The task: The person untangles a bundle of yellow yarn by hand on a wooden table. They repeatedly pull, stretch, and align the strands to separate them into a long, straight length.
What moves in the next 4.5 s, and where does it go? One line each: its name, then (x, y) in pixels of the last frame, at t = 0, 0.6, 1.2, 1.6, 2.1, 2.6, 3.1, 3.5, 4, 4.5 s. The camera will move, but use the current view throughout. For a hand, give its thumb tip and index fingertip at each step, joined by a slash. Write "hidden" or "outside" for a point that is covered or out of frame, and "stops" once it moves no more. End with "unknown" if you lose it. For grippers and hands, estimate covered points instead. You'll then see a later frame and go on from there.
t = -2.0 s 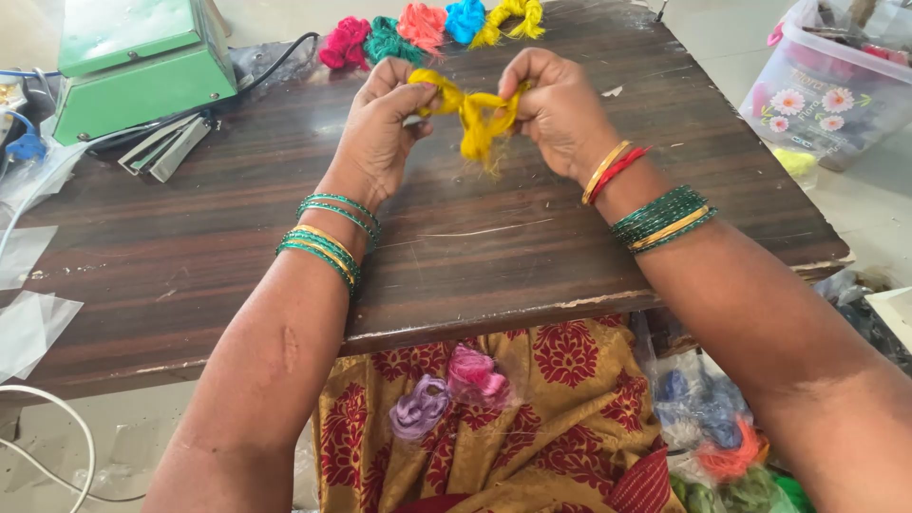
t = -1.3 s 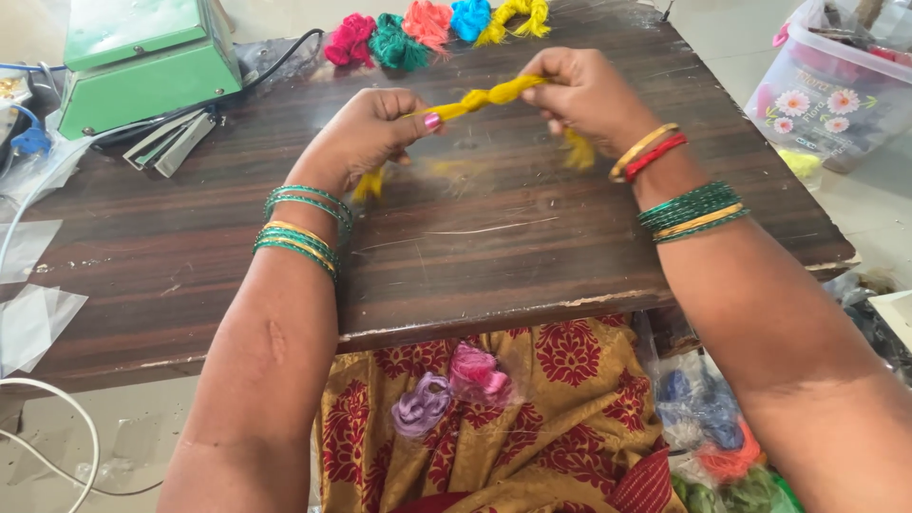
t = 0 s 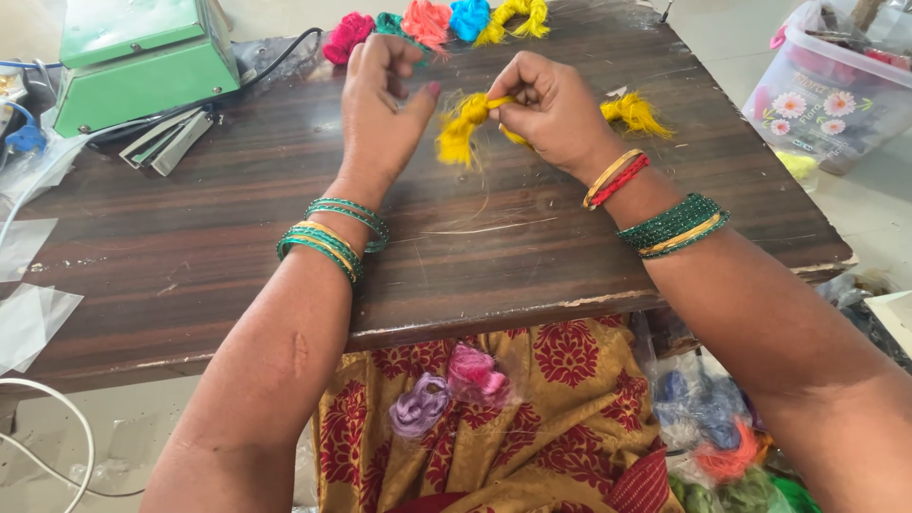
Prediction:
yellow yarn bundle: (484, 110) (485, 117) (491, 148) (487, 152) (492, 137) (492, 149) (480, 151) (488, 134) (480, 140) (498, 128)
left hand: (433, 88)/(411, 62) (468, 126)/(471, 104) (469, 125)/(459, 124) (471, 123)/(463, 125) (468, 126)/(460, 126) (467, 134)/(466, 135) (468, 123)/(466, 129) (459, 112)/(452, 120) (466, 122)/(460, 130) (472, 139)/(471, 126)
right hand: (494, 112)/(496, 98) (489, 133)/(499, 122) (487, 117)/(483, 114) (486, 125)/(484, 117) (497, 112)/(493, 110) (497, 125)/(493, 122) (486, 128)/(487, 112) (494, 111)/(489, 109) (488, 128)/(486, 114) (510, 88)/(509, 78)

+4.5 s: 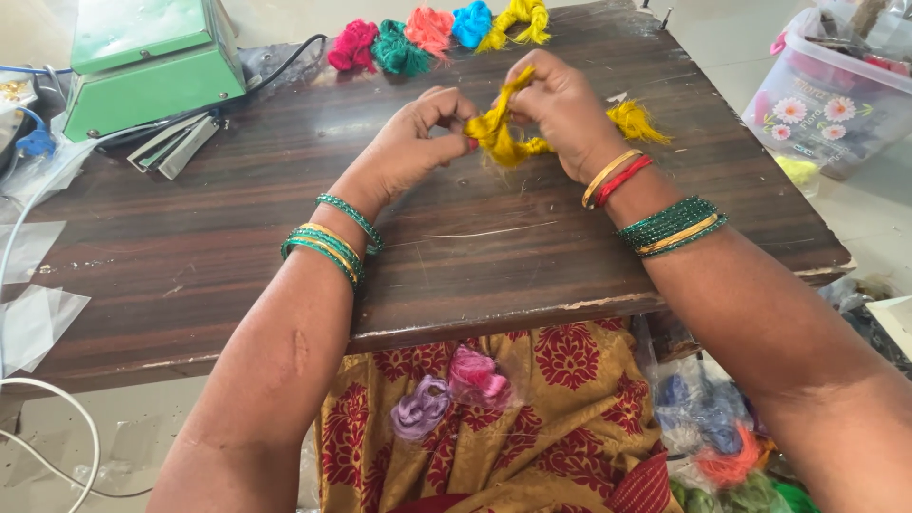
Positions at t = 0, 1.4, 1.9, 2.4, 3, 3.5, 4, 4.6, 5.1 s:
yellow yarn bundle: (499, 134) (524, 124) (540, 64) (514, 92) (497, 173) (505, 113) (495, 144) (493, 144) (487, 145)
left hand: (472, 145)/(471, 132) (398, 127)/(368, 34) (430, 113)/(443, 104) (381, 106)/(366, 58) (494, 159)/(477, 104) (470, 135)/(466, 117) (474, 139)/(467, 130) (475, 141)/(461, 128) (474, 141)/(475, 135)
right hand: (510, 94)/(509, 84) (572, 91)/(554, 88) (599, 44)/(600, 44) (580, 70)/(570, 73) (491, 141)/(488, 126) (552, 105)/(540, 98) (505, 109)/(484, 94) (498, 121)/(477, 111) (493, 132)/(492, 121)

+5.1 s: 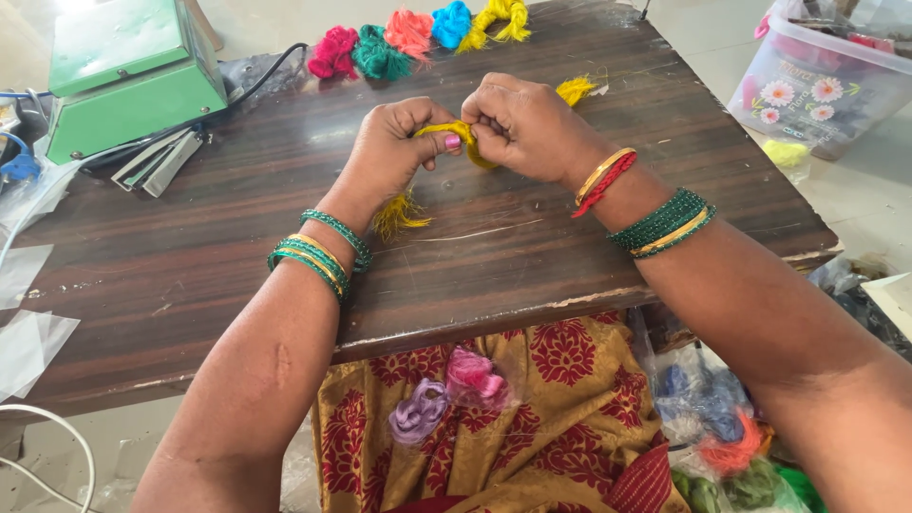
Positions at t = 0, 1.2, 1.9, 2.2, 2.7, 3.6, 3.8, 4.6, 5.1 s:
left hand: (458, 141)/(459, 134) (439, 116)/(435, 112) (443, 128)/(435, 131) (450, 121)/(445, 127) (431, 112)/(438, 109) (441, 109)/(443, 105) (449, 108)/(449, 113) (458, 120)/(455, 123) (454, 119)/(462, 111)
right hand: (476, 131)/(475, 120) (486, 105)/(484, 95) (487, 119)/(476, 107) (470, 127)/(459, 109) (481, 107)/(478, 97) (468, 127)/(467, 97) (471, 123)/(472, 104) (467, 130)/(458, 124) (481, 103)/(475, 95)

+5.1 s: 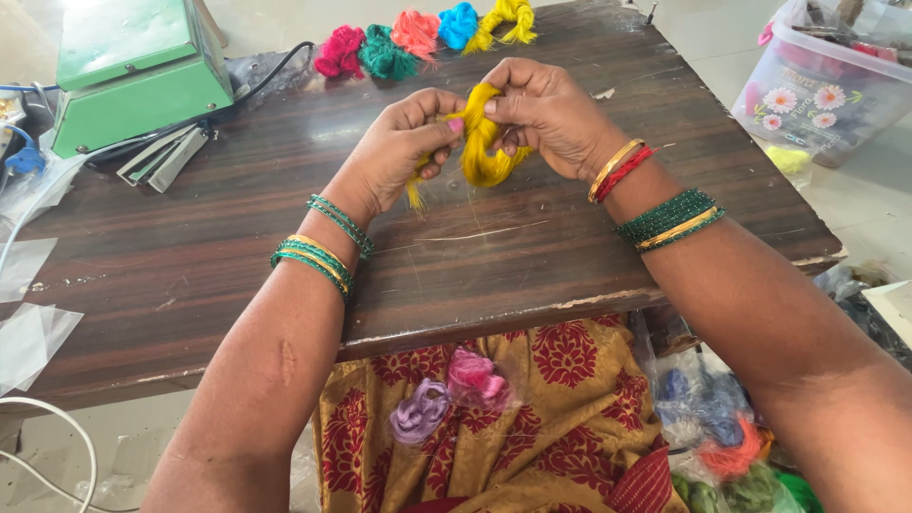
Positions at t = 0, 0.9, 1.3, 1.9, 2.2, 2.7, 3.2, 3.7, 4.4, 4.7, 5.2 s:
yellow yarn bundle: (480, 143) (483, 124) (487, 168) (483, 172) (474, 157) (465, 151) (458, 158) (462, 162) (471, 169) (471, 159) (485, 131)
left hand: (461, 121)/(469, 114) (447, 108)/(449, 107) (460, 126)/(457, 91) (472, 148)/(462, 133) (461, 119)/(451, 107) (447, 99)/(437, 105) (454, 103)/(451, 104) (461, 126)/(464, 126) (479, 150)/(464, 147) (463, 157)/(452, 145) (452, 121)/(438, 116)
right hand: (489, 106)/(483, 98) (506, 84)/(506, 72) (480, 126)/(477, 114) (478, 122)/(470, 107) (486, 123)/(480, 99) (473, 135)/(479, 117) (480, 115)/(481, 111) (488, 95)/(478, 115) (474, 129)/(475, 128) (476, 120)/(479, 117) (510, 64)/(510, 61)

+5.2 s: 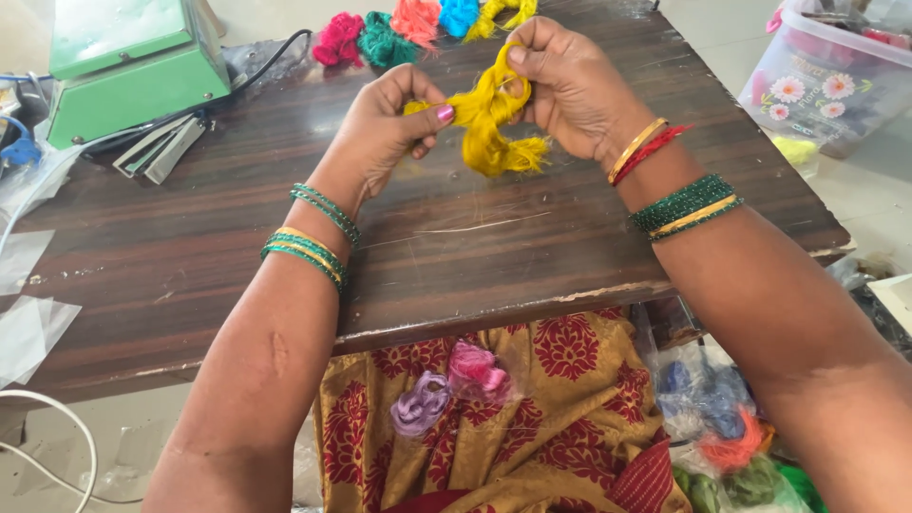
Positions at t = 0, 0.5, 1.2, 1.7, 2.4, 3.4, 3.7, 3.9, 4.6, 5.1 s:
yellow yarn bundle: (486, 121) (471, 121) (452, 135) (455, 141) (459, 141) (453, 104) (447, 122) (446, 104) (460, 100) (435, 136)
left hand: (452, 111)/(437, 106) (433, 92)/(420, 82) (453, 106)/(458, 106) (446, 125)/(445, 116) (447, 125)/(450, 122) (408, 96)/(404, 95) (404, 89)/(395, 86) (396, 78)/(381, 71) (345, 63)/(338, 40) (433, 107)/(451, 88)
right hand: (511, 51)/(512, 48) (502, 77)/(494, 58) (497, 104)/(478, 79) (481, 118)/(477, 115) (502, 119)/(486, 112) (502, 89)/(493, 79) (491, 126)/(477, 114) (478, 148)/(485, 124) (550, 88)/(546, 74) (478, 140)/(443, 67)

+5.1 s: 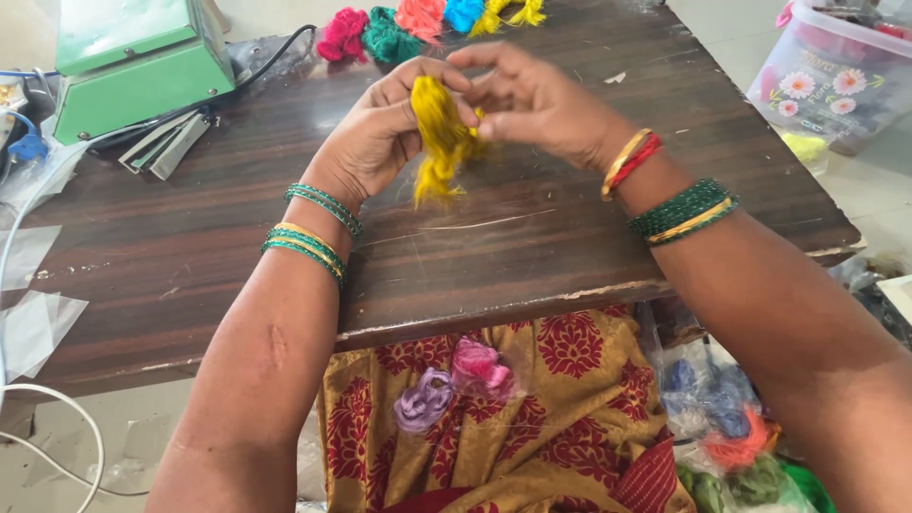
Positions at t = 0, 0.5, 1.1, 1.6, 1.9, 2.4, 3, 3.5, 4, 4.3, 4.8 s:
yellow yarn bundle: (440, 131) (444, 123) (490, 92) (514, 101) (519, 96) (493, 105) (503, 92) (541, 92) (493, 101) (510, 94) (524, 134)
left hand: (439, 101)/(457, 82) (417, 69)/(455, 74) (439, 117)/(434, 120) (474, 128)/(446, 100) (490, 149)/(471, 91) (477, 128)/(479, 110) (394, 97)/(395, 86) (422, 99)/(416, 93) (397, 93)/(402, 82) (419, 117)/(395, 104) (450, 125)/(445, 105)
right hand: (484, 135)/(450, 61) (477, 158)/(446, 67) (522, 69)/(516, 67) (515, 76)/(504, 81) (521, 75)/(505, 82) (517, 80)/(513, 93) (566, 83)/(553, 73) (684, 32)/outside (502, 123)/(479, 105) (566, 95)/(553, 90) (589, 62)/outside

